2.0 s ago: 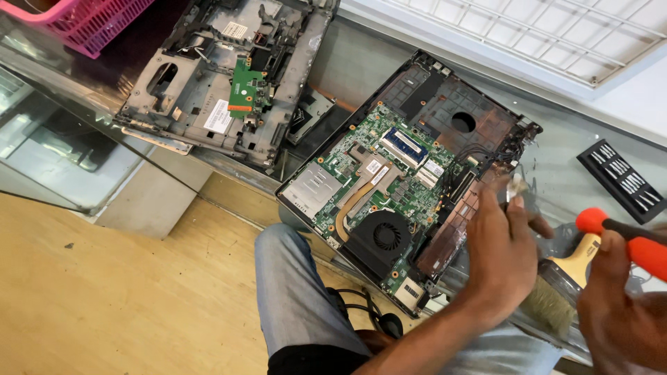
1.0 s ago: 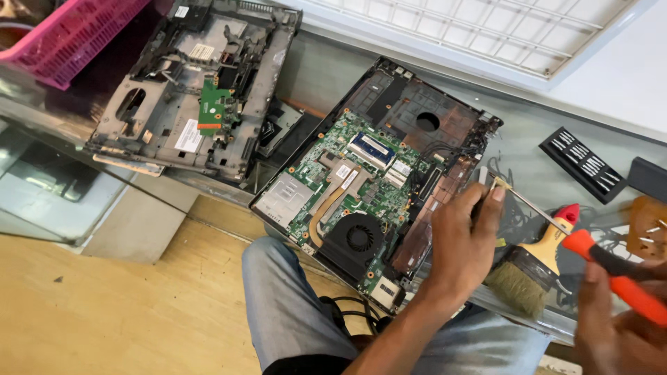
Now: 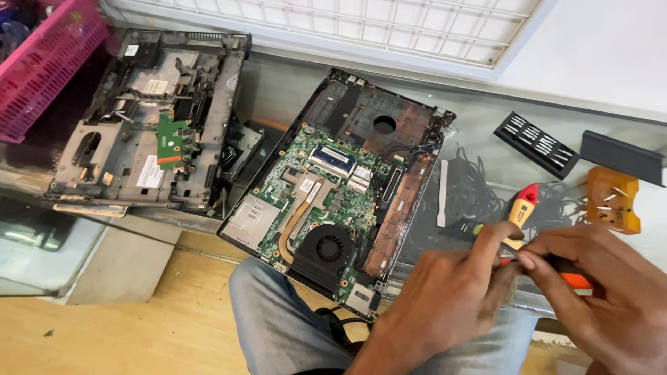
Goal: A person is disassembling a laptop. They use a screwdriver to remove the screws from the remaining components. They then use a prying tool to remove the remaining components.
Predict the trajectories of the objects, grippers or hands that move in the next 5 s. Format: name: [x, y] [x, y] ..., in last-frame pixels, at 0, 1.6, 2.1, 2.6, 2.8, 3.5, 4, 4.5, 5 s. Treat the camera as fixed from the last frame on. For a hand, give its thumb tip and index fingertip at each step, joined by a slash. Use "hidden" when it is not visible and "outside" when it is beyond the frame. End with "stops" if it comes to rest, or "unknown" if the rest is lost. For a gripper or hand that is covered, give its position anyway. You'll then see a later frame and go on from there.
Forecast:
orange and black screwdriver: [542, 270] hidden hidden [433, 209] [350, 220] [314, 222] [290, 228] [282, 219] [273, 222]
left hand: [506, 281]/[512, 239] [463, 232]/[468, 241] [476, 229]/[476, 203] [371, 295]/[378, 277] [331, 305]/[330, 276] [327, 310]/[329, 282] [264, 262]/[268, 239] [291, 238]/[289, 238] [300, 239]/[270, 247]

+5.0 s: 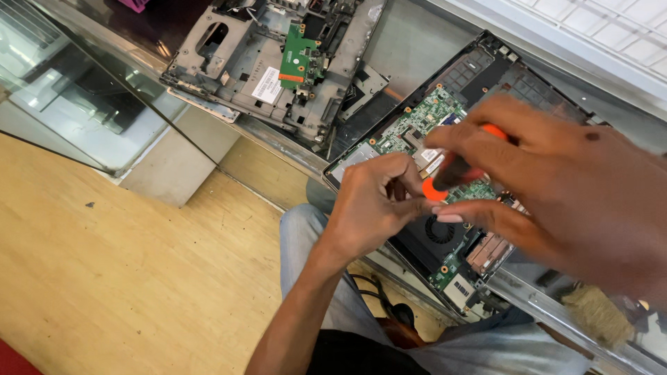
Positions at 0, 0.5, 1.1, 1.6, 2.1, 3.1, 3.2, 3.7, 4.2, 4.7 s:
orange and black screwdriver: [441, 182] [451, 191] [483, 171] [544, 174] [542, 181] [537, 195] [528, 196] [498, 198] [492, 193] [521, 184]
left hand: [439, 208]/[412, 207] [446, 212]/[435, 216] [423, 205]/[418, 192] [401, 223]/[408, 214] [390, 222]/[393, 225] [395, 233]/[392, 234] [398, 233]/[399, 235] [390, 221]/[401, 222] [389, 219]/[406, 220] [402, 214]/[409, 210]
right hand: [459, 224]/[434, 146] [477, 213]/[448, 171] [490, 183]/[494, 137] [567, 188]/[592, 131] unknown

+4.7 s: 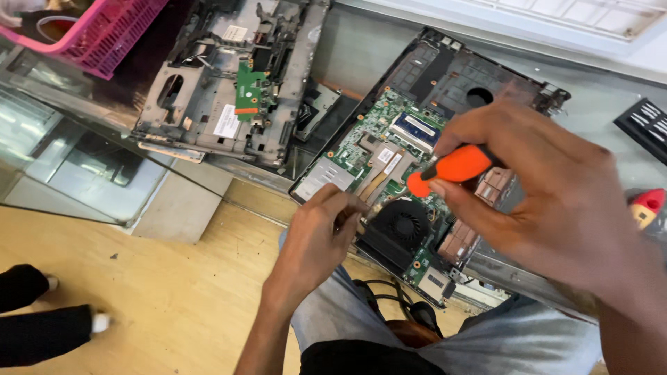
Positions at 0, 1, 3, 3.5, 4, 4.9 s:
orange and black screwdriver: [424, 181] [435, 190] hidden [557, 209] [553, 203] outside
left hand: [358, 222]/[364, 217] [353, 225]/[361, 230] [455, 246]/[437, 219] unknown
right hand: [446, 189]/[448, 161] [447, 192]/[463, 166] unknown

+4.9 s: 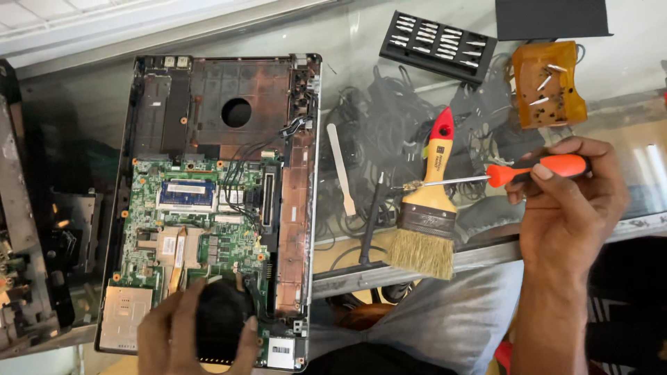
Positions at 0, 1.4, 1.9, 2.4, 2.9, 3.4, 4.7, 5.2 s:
orange and black screwdriver: [503, 175] [471, 165] [376, 136] [372, 129] stops
black laptop cooling fan: [224, 312] [170, 339] [148, 353] [133, 359] [134, 366] [106, 359] [116, 365] [110, 358]
left hand: [251, 324]/[203, 284] [240, 328]/[175, 321] [235, 333]/[176, 323] [234, 333]/[171, 324] outside/[157, 333] outside/[185, 330] [162, 348]/[164, 355] [166, 348]/[166, 341]
right hand: [536, 175]/[558, 160] [464, 182]/[493, 206] [385, 156]/[381, 169] [260, 295]/[256, 255] [227, 358]/[211, 290] [211, 360]/[197, 293] [220, 353]/[213, 292] [223, 352]/[204, 288]

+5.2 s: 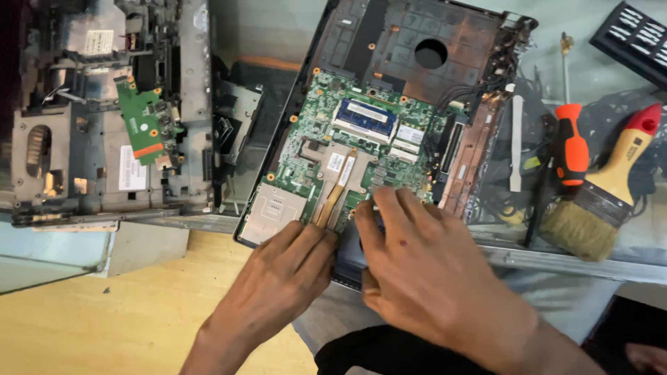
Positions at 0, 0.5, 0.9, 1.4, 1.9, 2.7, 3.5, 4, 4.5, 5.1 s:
black laptop cooling fan: [360, 237] [422, 236] [478, 250] [515, 227] [513, 194] [624, 221] [563, 216] [533, 214] [534, 219] [523, 236]
paintbrush with yellow and red handle: [607, 190] [607, 190] [607, 190] [596, 186] outside outside outside outside outside outside
left hand: [333, 255]/[334, 248] [328, 256]/[340, 226] [491, 293]/[472, 203] [530, 260]/[513, 187] [555, 249]/[489, 172] [610, 285]/[618, 241] unknown
right hand: [368, 279]/[369, 212] [431, 275]/[415, 206] [496, 264]/[462, 202] [613, 160]/[627, 195] outside outside outside outside outside outside

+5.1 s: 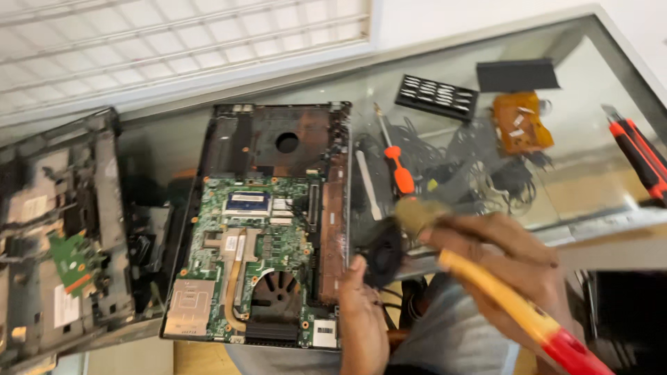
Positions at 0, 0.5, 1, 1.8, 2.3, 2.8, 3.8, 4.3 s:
black laptop cooling fan: [381, 253] [367, 259] [382, 273] [390, 252] [397, 247] [408, 238] [374, 217] [388, 195]
paintbrush with yellow and red handle: [474, 273] [455, 302] [473, 245] [478, 227] [501, 272] [525, 262] [487, 199] hidden
left hand: [358, 268]/[345, 243] [352, 264]/[342, 230] [388, 303]/[387, 239] [386, 283]/[393, 227] [417, 279]/[383, 219] [425, 261]/[396, 212] [344, 222]/[387, 207] [362, 192]/[368, 177]
right hand: [453, 271]/[427, 244] [419, 299]/[398, 266] [455, 237]/[441, 223] [454, 223]/[448, 209] [460, 286]/[446, 254] [488, 275]/[487, 238] [468, 198]/[471, 178] unknown

